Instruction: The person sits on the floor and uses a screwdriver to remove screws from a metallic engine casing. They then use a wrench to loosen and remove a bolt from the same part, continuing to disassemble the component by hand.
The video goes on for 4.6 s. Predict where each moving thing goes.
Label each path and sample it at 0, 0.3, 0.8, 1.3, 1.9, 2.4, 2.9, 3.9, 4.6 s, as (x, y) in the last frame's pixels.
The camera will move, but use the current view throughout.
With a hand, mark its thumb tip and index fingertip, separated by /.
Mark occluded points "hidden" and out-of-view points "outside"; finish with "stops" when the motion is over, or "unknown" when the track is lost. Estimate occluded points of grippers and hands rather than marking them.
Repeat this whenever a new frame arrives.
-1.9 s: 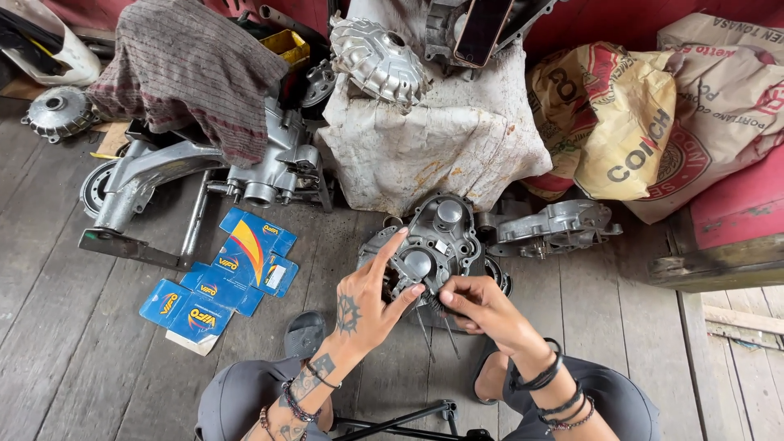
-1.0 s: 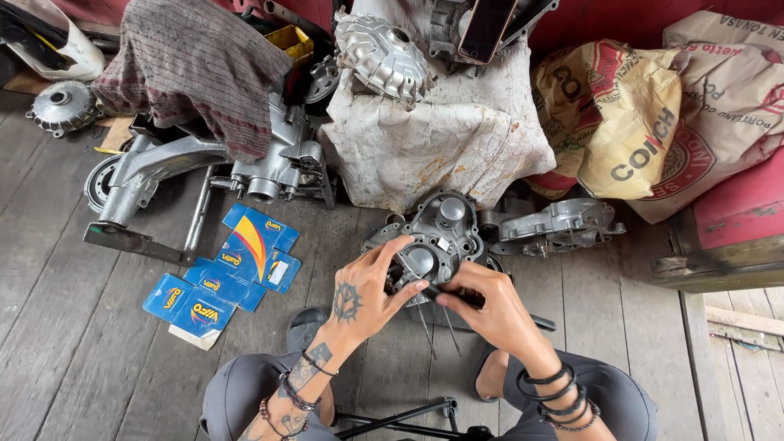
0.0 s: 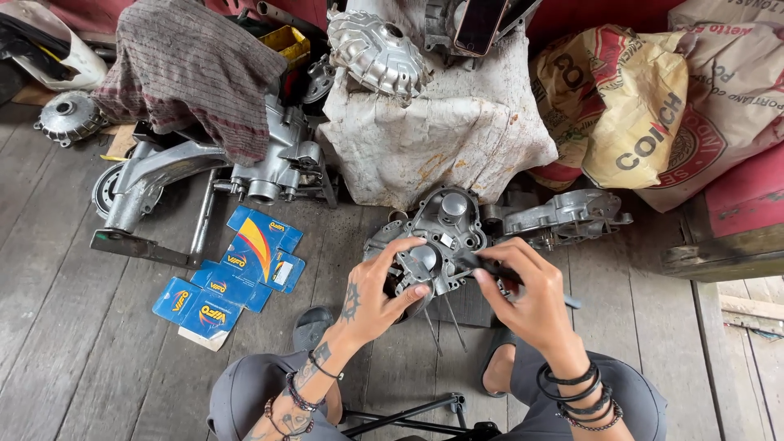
small silver gear selector housing: (408, 268) (405, 270) (402, 276) (401, 269) (393, 262) (404, 269) (404, 274) (385, 178) (403, 210)
long black-handled wire brush: (510, 276) (490, 307) (482, 294) (477, 297) (489, 284) (481, 271) (486, 268) (451, 188) (481, 183)
left hand: (434, 284)/(426, 241) (427, 285)/(422, 243) (384, 237)/(412, 236) (399, 247)/(398, 243) (404, 238)/(393, 234) (404, 250)/(405, 247) (402, 247)/(410, 248) (351, 164)/(391, 161) (379, 179)/(388, 179)
right hand: (481, 265)/(476, 255) (475, 321)/(445, 296) (459, 291)/(452, 275) (436, 297)/(443, 286) (455, 275)/(465, 270) (440, 290)/(448, 275) (433, 288)/(446, 277) (447, 158)/(447, 149) (461, 165)/(450, 161)

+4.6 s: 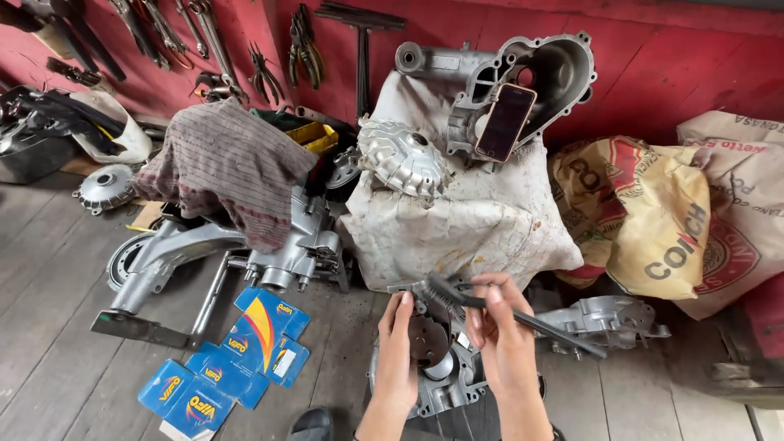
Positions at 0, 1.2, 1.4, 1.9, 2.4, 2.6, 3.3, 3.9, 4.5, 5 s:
small silver gear selector housing: (425, 331) (412, 321) (412, 317) (418, 335) (413, 336) (411, 334) (412, 334) (413, 331) (402, 331) (400, 332)
long black-handled wire brush: (512, 315) (513, 301) (480, 314) (488, 319) (491, 313) (486, 318) (505, 309) (475, 327) (476, 337) (506, 322)
left hand: (403, 299)/(410, 292) (371, 297)/(402, 274) (375, 297)/(407, 288) (388, 303)/(417, 293) (374, 297)/(414, 296) (371, 294)/(417, 297) (390, 300)/(406, 300) (391, 300)/(433, 305) (377, 301)/(417, 297) (377, 303)/(415, 297)
right hand: (490, 293)/(478, 287) (515, 290)/(493, 304) (484, 307)/(468, 316) (489, 311)/(466, 322) (491, 307)/(475, 318) (482, 312)/(460, 323) (509, 300)/(490, 311) (471, 321)/(453, 336) (470, 332)/(456, 349) (499, 318)/(481, 333)

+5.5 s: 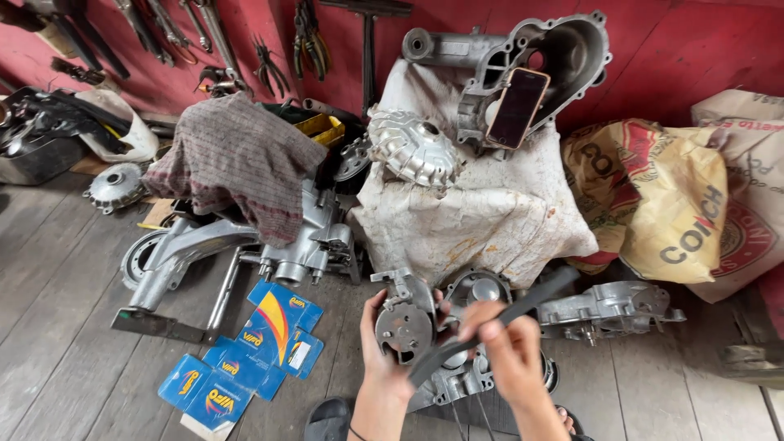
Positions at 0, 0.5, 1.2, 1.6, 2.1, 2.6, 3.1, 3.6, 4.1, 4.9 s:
small silver gear selector housing: (404, 318) (410, 307) (427, 309) (444, 331) (445, 339) (444, 349) (434, 331) (406, 315) (408, 325) (412, 325)
long black-handled wire brush: (496, 322) (493, 318) (495, 317) (520, 306) (540, 302) (550, 310) (510, 321) (480, 321) (497, 317) (500, 319)
left hand: (379, 294)/(421, 284) (386, 292)/(424, 286) (410, 293)/(428, 295) (428, 306)/(440, 306) (433, 309)/(439, 307) (439, 319)/(439, 303) (422, 308)/(444, 295) (407, 333)/(406, 281) (438, 341)/(414, 300) (444, 339)/(422, 302)
right hand: (482, 327)/(466, 337) (488, 314)/(467, 321) (491, 310)/(472, 322) (530, 288)/(507, 307) (559, 283)/(537, 299) (561, 299)/(535, 310) (518, 305)/(495, 317) (503, 302)/(479, 314) (518, 300)/(493, 314) (522, 302)/(497, 316)

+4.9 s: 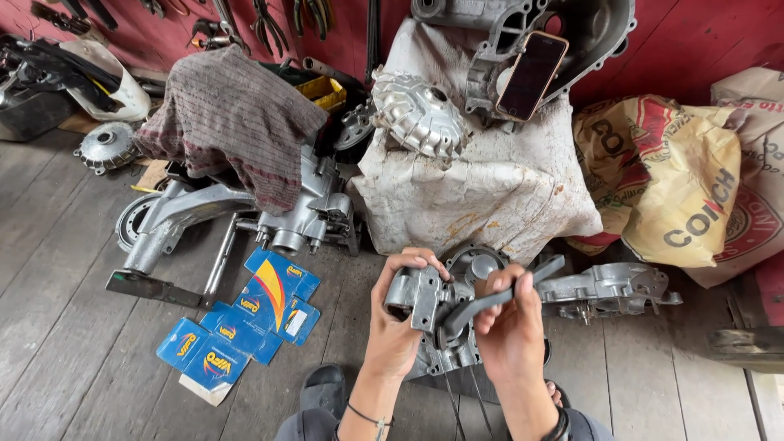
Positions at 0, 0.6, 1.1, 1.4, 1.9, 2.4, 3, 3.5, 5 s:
small silver gear selector housing: (416, 298) (417, 294) (423, 297) (424, 296) (430, 307) (416, 279) (420, 289) (417, 284) (420, 291)
long black-handled wire brush: (506, 295) (505, 299) (507, 305) (514, 305) (519, 307) (517, 291) (520, 282) (527, 283) (542, 266)
left hand: (450, 313)/(427, 275) (445, 305)/(424, 270) (445, 309)/(430, 270) (441, 314)/(437, 269) (427, 283)/(444, 267) (421, 282)/(414, 254) (414, 291)/(413, 262) (410, 287)/(407, 254) (428, 301)/(422, 262)
right hand: (531, 279)/(503, 292) (529, 276)/(504, 287) (528, 279)/(501, 296) (535, 282)/(509, 298) (526, 292)/(501, 303) (529, 275)/(506, 291) (535, 266)/(512, 283) (543, 267)/(518, 281) (558, 254)/(534, 263)

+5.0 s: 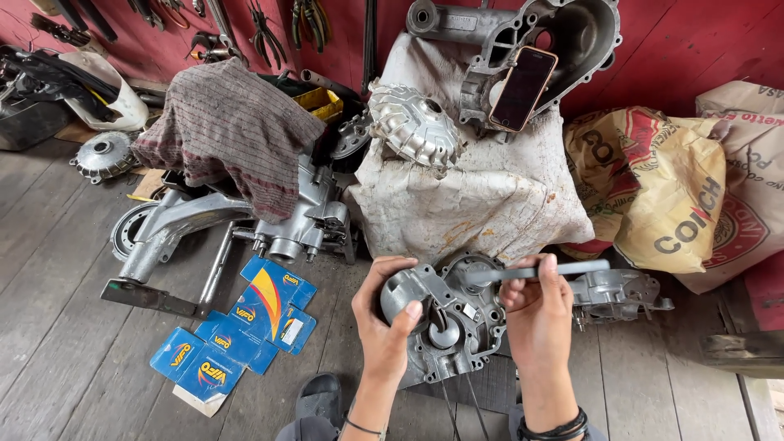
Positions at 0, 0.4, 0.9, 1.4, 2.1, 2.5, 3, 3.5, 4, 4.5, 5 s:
small silver gear selector housing: (415, 296) (421, 302) (420, 303) (423, 305) (426, 304) (428, 309) (424, 310) (429, 312) (432, 327) (434, 333) (435, 342)
long black-handled wire brush: (534, 272) (539, 290) (537, 287) (545, 282) (548, 285) (580, 287) (557, 291) (563, 284) (518, 275) (533, 284) (568, 278)
left hand: (423, 306)/(417, 268) (394, 262)/(433, 258) (395, 264)/(431, 270) (398, 264)/(435, 273) (397, 264)/(435, 273) (397, 265)/(437, 274) (399, 264)/(437, 274) (402, 266)/(438, 271) (407, 270)/(454, 282) (417, 275)/(457, 288) (425, 282)/(465, 301)
right hand: (550, 260)/(527, 269) (536, 295)/(518, 284) (514, 283)/(501, 273) (520, 280)/(506, 271) (514, 277)/(504, 272) (550, 269)/(536, 259) (533, 286)/(515, 283) (545, 277)/(525, 273) (531, 267)/(509, 271) (541, 274)/(518, 283) (586, 264)/(561, 275)

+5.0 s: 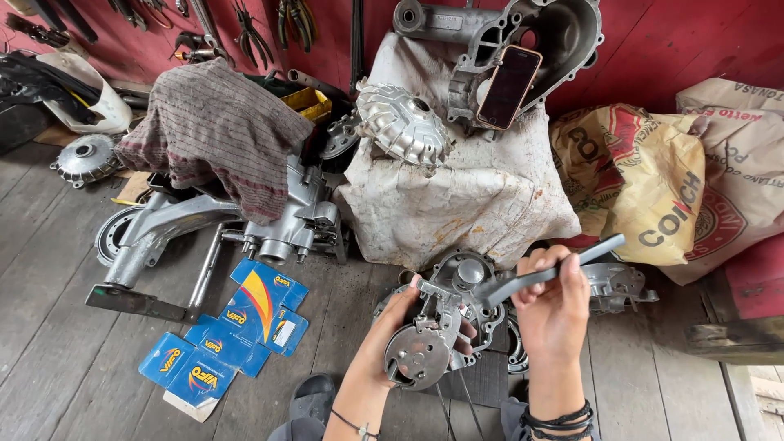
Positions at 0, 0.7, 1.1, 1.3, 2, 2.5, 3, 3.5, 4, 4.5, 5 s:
small silver gear selector housing: (425, 339) (424, 340) (421, 345) (431, 339) (425, 328) (431, 372) (392, 390) (423, 403) (420, 414) (397, 440) outside
long black-handled wire brush: (552, 271) (532, 278) (540, 278) (526, 275) (518, 290) (502, 305) (549, 369) (620, 397) (510, 418) (489, 400) outside
left hand: (413, 281)/(454, 298) (409, 283)/(435, 299) (415, 281)/(452, 300) (426, 295)/(449, 302) (451, 330)/(444, 307) (428, 351)/(435, 343) (356, 345)/(390, 339) (392, 362)/(429, 355) (410, 374)/(429, 381) (385, 385)/(421, 398) outside
right hand: (569, 257)/(545, 268) (535, 266)/(511, 282) (545, 263)/(525, 279) (542, 259)/(520, 273) (527, 264)/(504, 295) (511, 274)/(502, 299) (559, 341)/(553, 367) (640, 382)/(619, 395) (503, 417)/(483, 416) (475, 410)/(461, 410) outside

